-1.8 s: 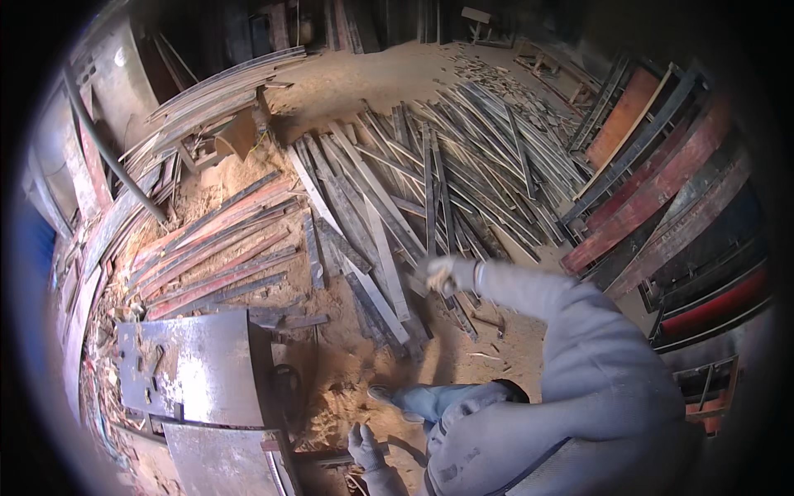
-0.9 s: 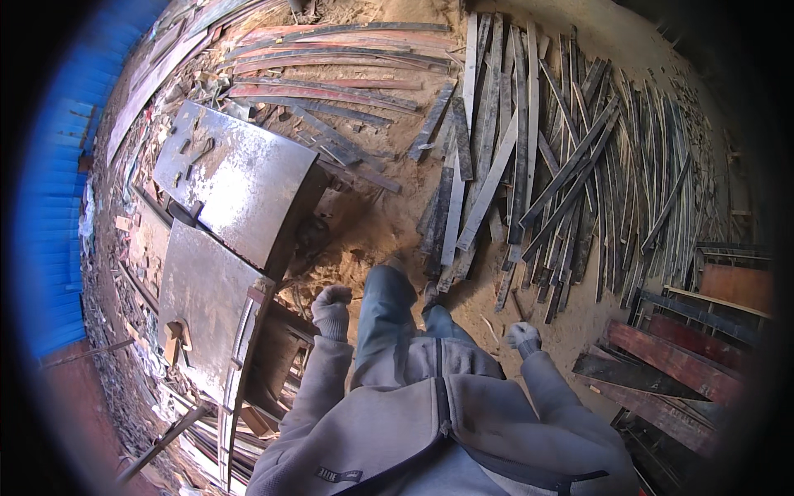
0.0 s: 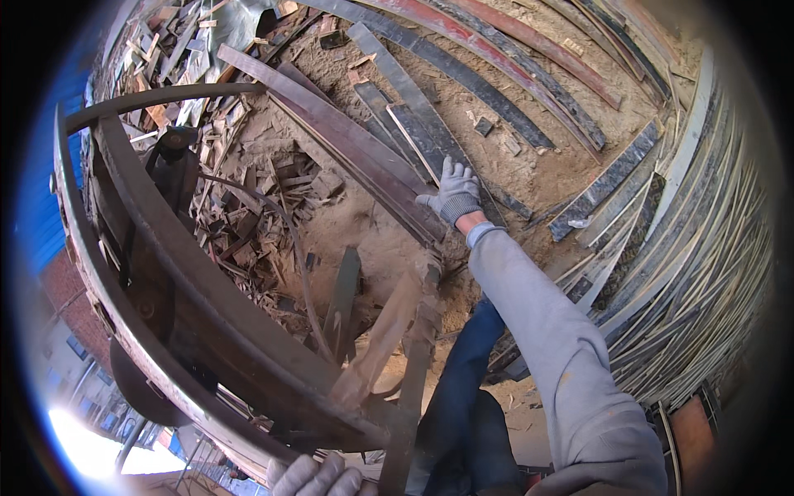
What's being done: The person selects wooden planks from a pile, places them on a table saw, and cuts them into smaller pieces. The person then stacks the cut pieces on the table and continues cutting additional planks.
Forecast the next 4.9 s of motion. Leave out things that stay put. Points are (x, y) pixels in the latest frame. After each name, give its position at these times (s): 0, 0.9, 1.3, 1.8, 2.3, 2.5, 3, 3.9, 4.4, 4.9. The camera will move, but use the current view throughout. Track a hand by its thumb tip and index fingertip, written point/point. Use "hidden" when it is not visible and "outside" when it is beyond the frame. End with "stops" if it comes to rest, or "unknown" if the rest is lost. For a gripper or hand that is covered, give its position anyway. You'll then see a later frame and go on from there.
dark grey plank: (422, 143) (383, 144) (383, 154) (419, 128) (415, 127) (360, 145) (490, 133) outside outside outside
wide blue-black plank: hidden hidden hidden hidden hidden hidden (476, 172) outside outside (239, 473)
long narrow dark plank: hidden hidden hidden hidden hidden hidden hidden outside outside (241, 477)
black plank with worn edge: hidden hidden hidden hidden hidden hidden hidden outside outside (194, 463)
long purple plank: (320, 112) (319, 101) (308, 101) (356, 113) (436, 117) (436, 117) (436, 117) hidden hidden hidden
left hand: (371, 480)/(360, 467) outside/(360, 491) outside outside outside/(363, 489) outside/(364, 488) (396, 493)/(369, 464) outside outside (219, 451)/(219, 445)
right hand: (419, 201)/(452, 158) (424, 179)/(435, 157) (417, 201)/(434, 178) (427, 182)/(432, 160) (416, 176)/(444, 149) (391, 184)/(406, 157) (498, 186)/(494, 164) outside outside outside/(248, 494)

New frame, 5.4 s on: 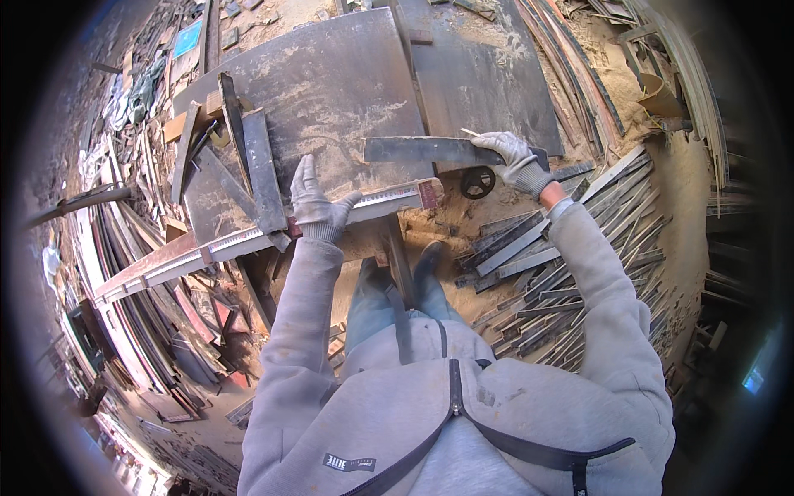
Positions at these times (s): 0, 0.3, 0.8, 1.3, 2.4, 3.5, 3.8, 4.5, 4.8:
sliding saw table with ruler fence: (316, 124) (316, 124) (315, 121) (309, 106) (307, 99) (309, 106) (306, 101) (303, 101) (310, 108)
dark grey plank: (447, 151) (444, 162) (460, 155) (456, 144) (466, 142) (433, 149) (428, 140) (432, 134) (396, 156)
left hand: (359, 195)/(306, 156) (394, 218)/(359, 159) (405, 201)/(397, 154) (398, 192)/(393, 142) (395, 150)/(381, 133) (387, 195)/(379, 149) (381, 186)/(377, 141) (388, 188)/(366, 132) (388, 194)/(371, 139)
right hand: (502, 162)/(475, 142) (501, 161)/(471, 147) (512, 152)/(486, 138) (511, 149)/(480, 126) (504, 153)/(489, 130) (490, 157)/(488, 128) (483, 141)/(476, 122) (468, 150)/(468, 128) (424, 166)/(417, 146)

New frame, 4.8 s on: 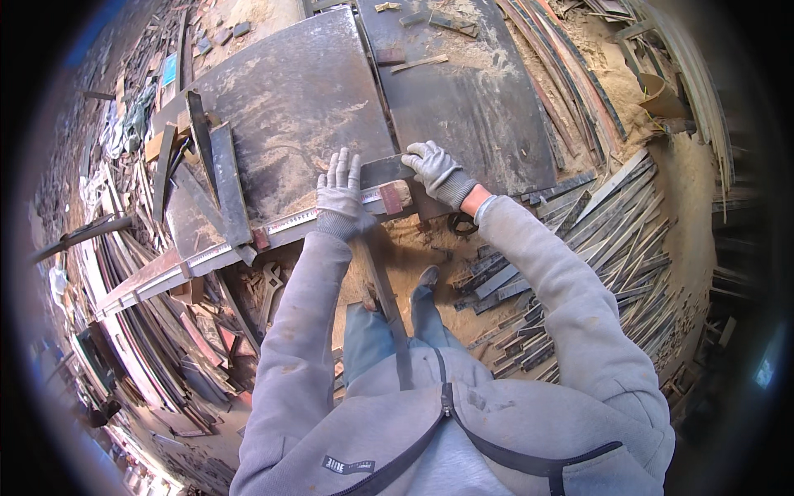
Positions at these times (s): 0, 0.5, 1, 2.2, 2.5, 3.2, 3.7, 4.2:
sliding saw table with ruler fence: (288, 124) (286, 125) (283, 114) (301, 98) (301, 98) (305, 112) (303, 121) (307, 145)
wide blue-black plank: (230, 184) (230, 184) (230, 184) (366, 109) (416, 167) (394, 200) (394, 175) (394, 192)
left hand: (375, 214)/(353, 153) (371, 205)/(356, 151) (370, 186)/(355, 153) (364, 197)/(360, 188) (368, 222)/(347, 153) (394, 248)/(376, 185) (386, 233)/(375, 171) (406, 243)/(375, 181)
right hand: (414, 180)/(404, 159) (466, 216)/(464, 204) (492, 270)/(496, 255) (534, 96)/(508, 106) (475, 138)/(476, 133) (482, 188)/(484, 184) (505, 331)/(503, 325) (518, 367)/(517, 360)

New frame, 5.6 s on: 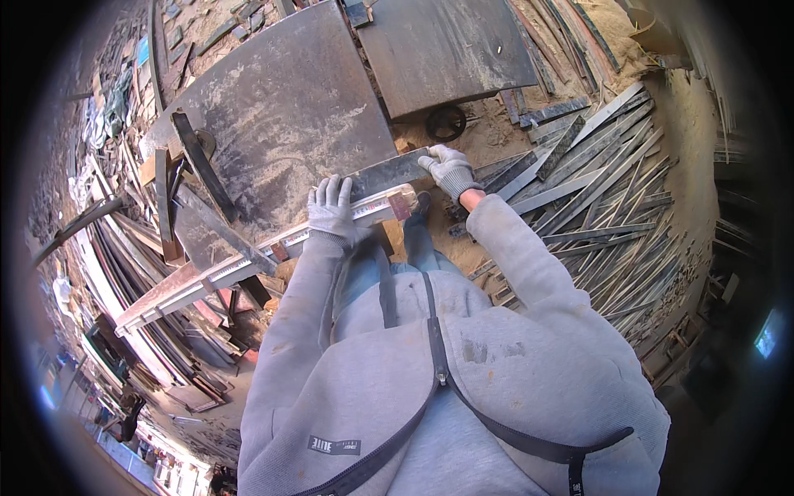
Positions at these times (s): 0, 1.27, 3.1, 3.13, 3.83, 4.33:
sliding saw table with ruler fence: (283, 136) (277, 117) (268, 125) stops
wide blue-black plank: (382, 175) (362, 169) hidden hidden hidden hidden
long narrow dark plank: (226, 231) (226, 231) (297, 157) (301, 154) (365, 176) (330, 212)
left hand: (373, 222)/(348, 177) (367, 208)/(344, 164) (375, 201)/(362, 180) (374, 194)/(364, 177) (225, 162)/(238, 152) (212, 259)/(217, 250)
right hand: (420, 161)/(427, 151) (459, 172)/(463, 163) (389, 216)/(392, 169) (395, 211)/(396, 168) (431, 226)/(438, 212) (423, 212)/(424, 188)

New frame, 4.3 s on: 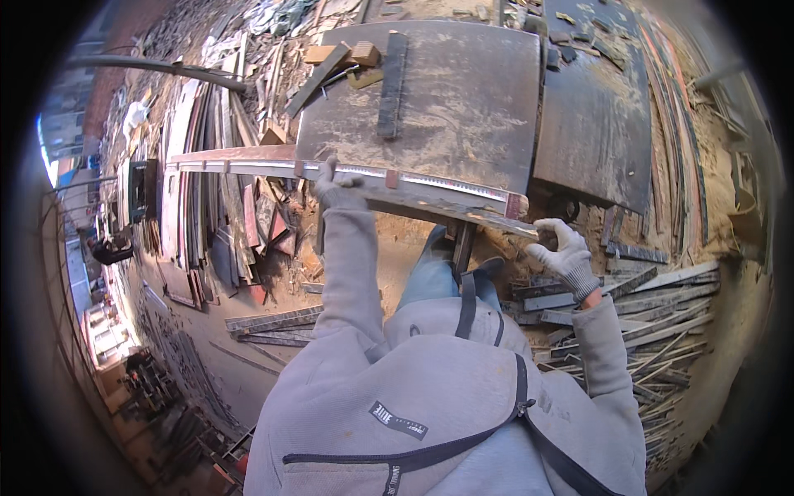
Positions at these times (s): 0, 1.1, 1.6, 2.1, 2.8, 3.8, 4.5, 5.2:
sliding saw table with ruler fence: (422, 105) (422, 105) (422, 105) (432, 107) (436, 106) (435, 90) stops
black plank with worn edge: (392, 84) (439, 114) (531, 176) (537, 191) (552, 196) (574, 227) (520, 182) (515, 174)
left hand: (315, 165)/(326, 161) (384, 148)/(386, 145) (447, 165)/(431, 121) (476, 218)/(482, 163) (486, 212)/(503, 168) (490, 211)/(507, 161) (475, 220)/(485, 157) (477, 202)/(488, 162)
right hand: (529, 245)/(538, 228) (531, 207)/(548, 187) (587, 211)/(593, 183) (589, 221)/(590, 194) (606, 229)/(608, 199) (599, 268)/(612, 245) (566, 207)/(570, 185) (555, 199)/(558, 175)

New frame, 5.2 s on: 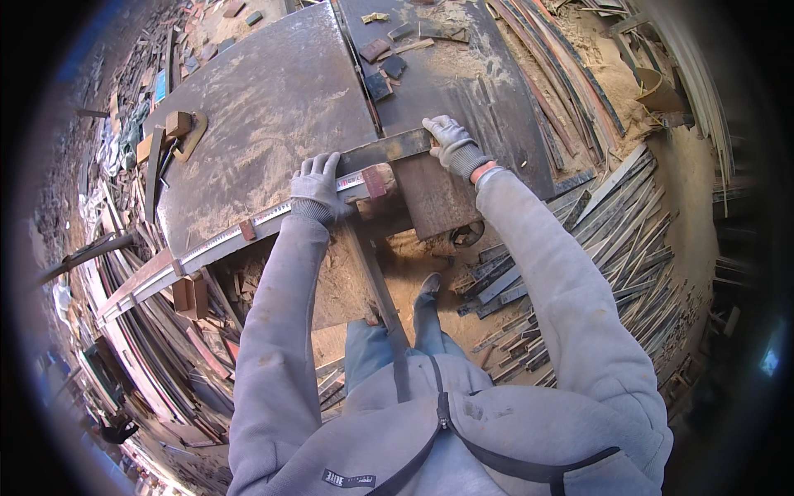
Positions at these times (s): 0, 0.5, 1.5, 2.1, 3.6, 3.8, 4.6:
sliding saw table with ruler fence: (263, 122) (261, 128) (263, 123) (255, 125) (247, 146) stops
black plank with worn edge: (378, 150) (354, 155) (356, 161) (355, 169) (262, 146) stops
short narrow dark plank: (153, 174) (153, 174) (153, 174) (153, 174) (163, 162) (162, 165) (237, 119)
small dark plank offcut: hidden (424, 164) (380, 128) (369, 136) hidden hidden hidden
left hand: (350, 200)/(337, 153) (348, 200)/(337, 151) (351, 197)/(338, 154) (366, 209)/(338, 158) (169, 195)/(155, 183) (170, 198)/(159, 195) (266, 154)/(259, 141)
right hand: (432, 147)/(420, 121) (443, 174)/(441, 156) (404, 130)/(402, 125) (377, 135)/(368, 125) unknown

